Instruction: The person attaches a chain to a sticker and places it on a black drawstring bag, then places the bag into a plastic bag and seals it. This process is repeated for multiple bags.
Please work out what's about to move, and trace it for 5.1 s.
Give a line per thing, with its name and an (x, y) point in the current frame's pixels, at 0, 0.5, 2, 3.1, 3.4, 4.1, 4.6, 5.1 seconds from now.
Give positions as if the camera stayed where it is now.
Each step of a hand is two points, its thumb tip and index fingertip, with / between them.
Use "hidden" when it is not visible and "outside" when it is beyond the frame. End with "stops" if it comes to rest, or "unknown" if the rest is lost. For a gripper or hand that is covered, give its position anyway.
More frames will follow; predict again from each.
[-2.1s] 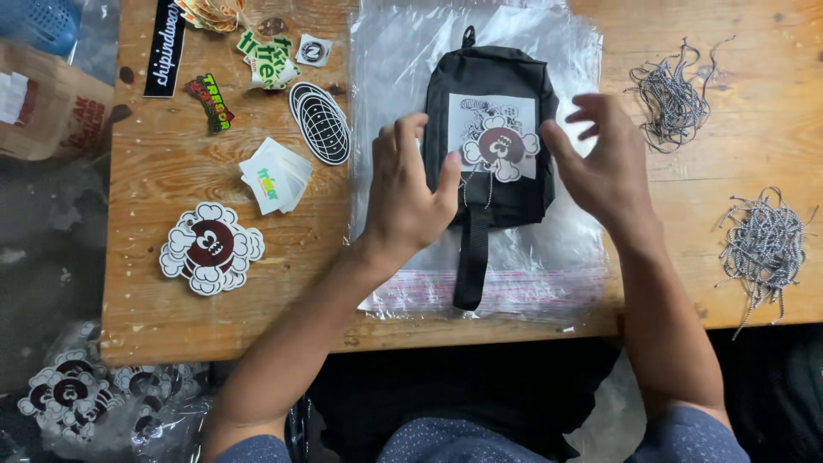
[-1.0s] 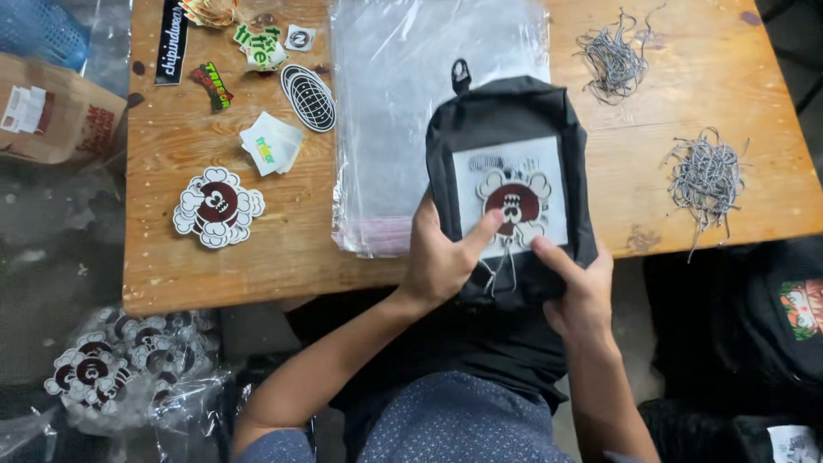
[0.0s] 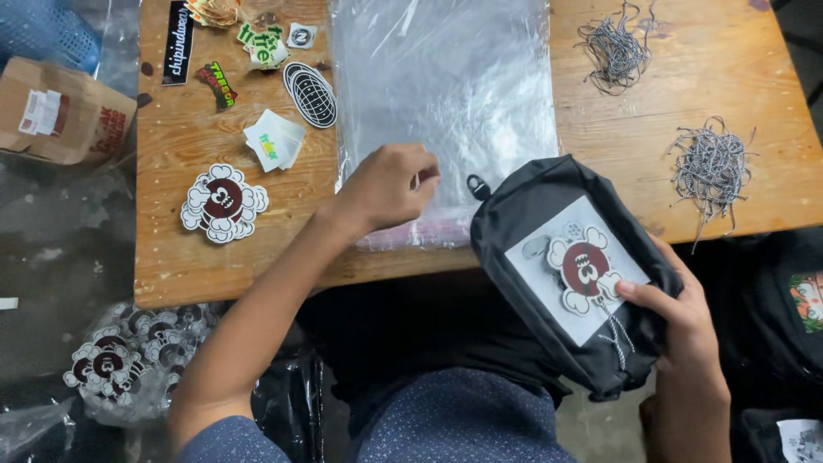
black pouch with white patch and skull tag: (575, 273) (540, 256) (472, 78) (472, 98) stops
left hand: (430, 181)/(430, 187) (449, 167)/(442, 173) (452, 164)/(454, 173) (387, 227)/(395, 197) (455, 257)/(419, 191) (454, 118)/(427, 75) (426, 138)/(402, 87) (399, 126)/(384, 84)
right hand: (620, 285)/(626, 232) (569, 254)/(579, 218) (503, 133)/(515, 107) (492, 223)/(523, 184) (548, 151)/(566, 172) (464, 136)/(486, 92) (446, 169)/(462, 114) (438, 150)/(461, 122)

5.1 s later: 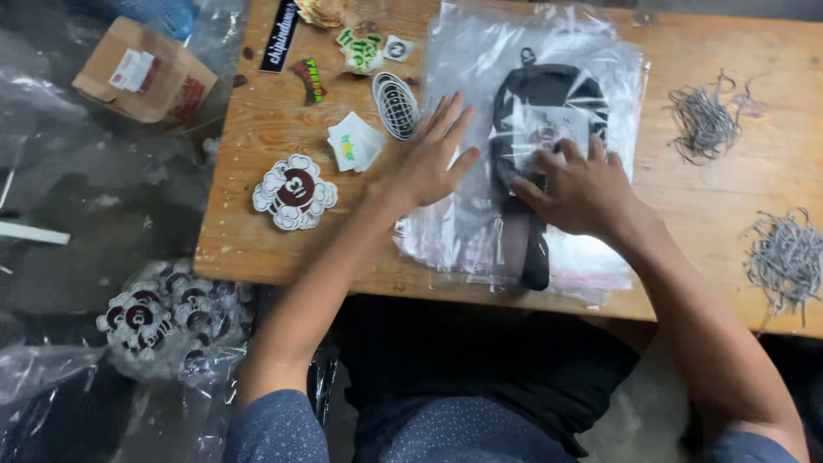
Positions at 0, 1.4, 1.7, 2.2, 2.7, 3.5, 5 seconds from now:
clear plastic bag: (527, 154) (527, 154) (528, 152) (547, 152) (552, 145) (541, 155) (548, 125)
small white sticker with green logo: (347, 145) (426, 130) (584, 200) (569, 290) (582, 160) stops
left hand: (479, 153)/(472, 109) (402, 165)/(406, 142) (509, 263)/(523, 211) (542, 212)/(543, 215) (559, 205)/(569, 206) (431, 278)/(478, 231) (473, 172)/(486, 193)
right hand: (513, 184)/(538, 160) (452, 113)/(445, 117) (611, 223)/(604, 211) (589, 323)/(583, 294) (535, 200)/(592, 159) (659, 293)/(657, 266) (651, 192)/(641, 204)

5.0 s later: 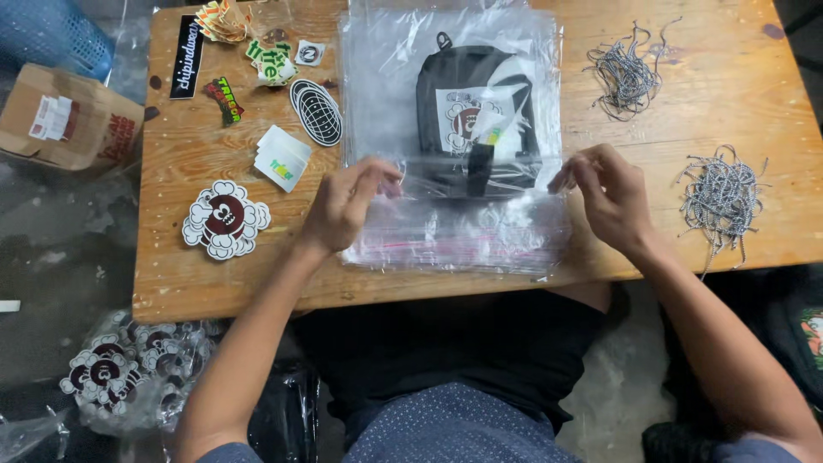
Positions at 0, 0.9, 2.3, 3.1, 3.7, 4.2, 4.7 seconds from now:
black pouch with white patch and skull tag: (477, 121) (475, 117) (606, 71) (195, 380) outside (224, 462) (224, 462)
clear plastic bag: (453, 108) (448, 105) (618, 66) (184, 354) outside (216, 455) (216, 455)
left hand: (379, 170)/(403, 188) (367, 138)/(352, 141) (431, 116)/(415, 69) outside outside outside (181, 447)/(152, 441)
right hand: (569, 157)/(563, 171) (533, 139)/(549, 152) (669, 87)/(669, 82) (233, 318)/(245, 304) (221, 416)/(223, 399) outside/(169, 442) (195, 435)/(163, 400)

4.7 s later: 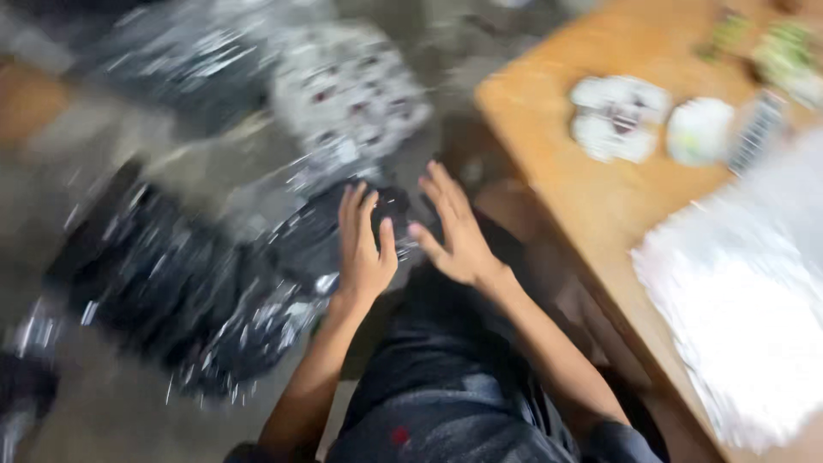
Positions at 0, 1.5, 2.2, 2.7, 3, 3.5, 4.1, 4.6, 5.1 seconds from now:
left hand: (385, 220)/(376, 192) outside outside outside outside outside outside outside outside
right hand: (410, 230)/(420, 181) outside outside outside outside outside outside outside outside

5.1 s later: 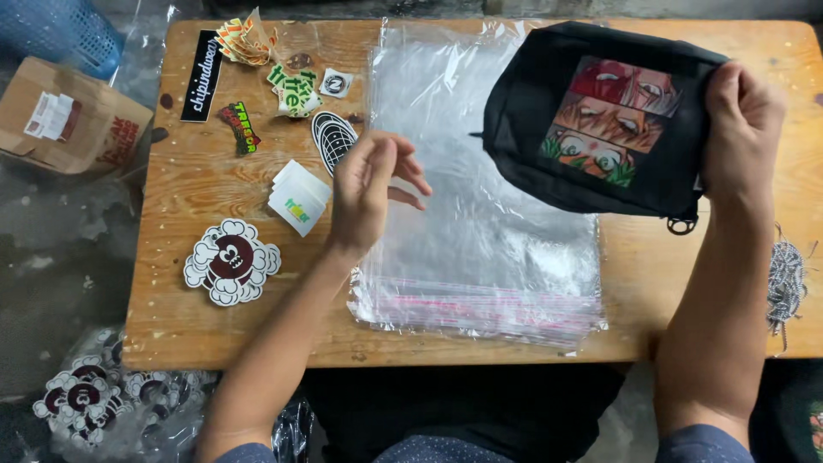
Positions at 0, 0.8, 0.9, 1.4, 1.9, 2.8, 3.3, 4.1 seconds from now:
black pouch with anime eyes print: (602, 122) (494, 158) (498, 178) (542, 129) (547, 125) (553, 122) (537, 122) (534, 164)
left hand: (393, 144)/(411, 155) (404, 151)/(396, 140) (415, 160)/(408, 149) (465, 204)/(461, 195) (452, 201)/(454, 196) (430, 184)/(422, 202) (454, 184)/(440, 195) (473, 214)/(477, 167)
right hand: (728, 63)/(722, 111) (574, 150)/(568, 152) (565, 135)/(558, 156) (634, 102)/(621, 140) (632, 108)/(617, 144) (644, 103)/(625, 140) (619, 116)/(604, 145) (638, 91)/(616, 131)

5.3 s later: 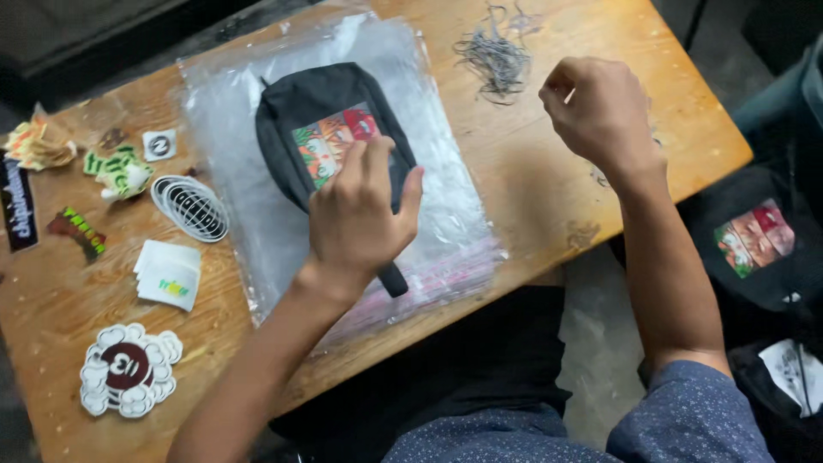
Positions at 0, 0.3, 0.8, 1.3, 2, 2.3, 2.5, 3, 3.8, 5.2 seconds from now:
thin chain string: hidden hidden (600, 113) (461, 171) (164, 346) (137, 332) (176, 269) (374, 129) (362, 167) (345, 176)
maroon skull and crossbones tag: (126, 367) (126, 367) (126, 367) (126, 367) (128, 367) (61, 395) (89, 308) (295, 158) (323, 196) (321, 209)
left hand: (418, 172)/(391, 151) (532, 172)/(517, 155) (633, 141)/(628, 102) (394, 279)/(392, 284) outside (0, 460)/outside (87, 327)/(1, 330) (307, 161)/(312, 157) (335, 195)/(339, 197) (340, 202)/(340, 188)
right hand: (548, 92)/(550, 96) (597, 143)/(570, 136) (606, 88)/(609, 79) (530, 77)/(494, 62) (152, 364)/(167, 330) (125, 352)/(140, 335) (135, 287)/(146, 277) (368, 127)/(365, 121) (350, 165)/(353, 164) (349, 175)/(342, 178)

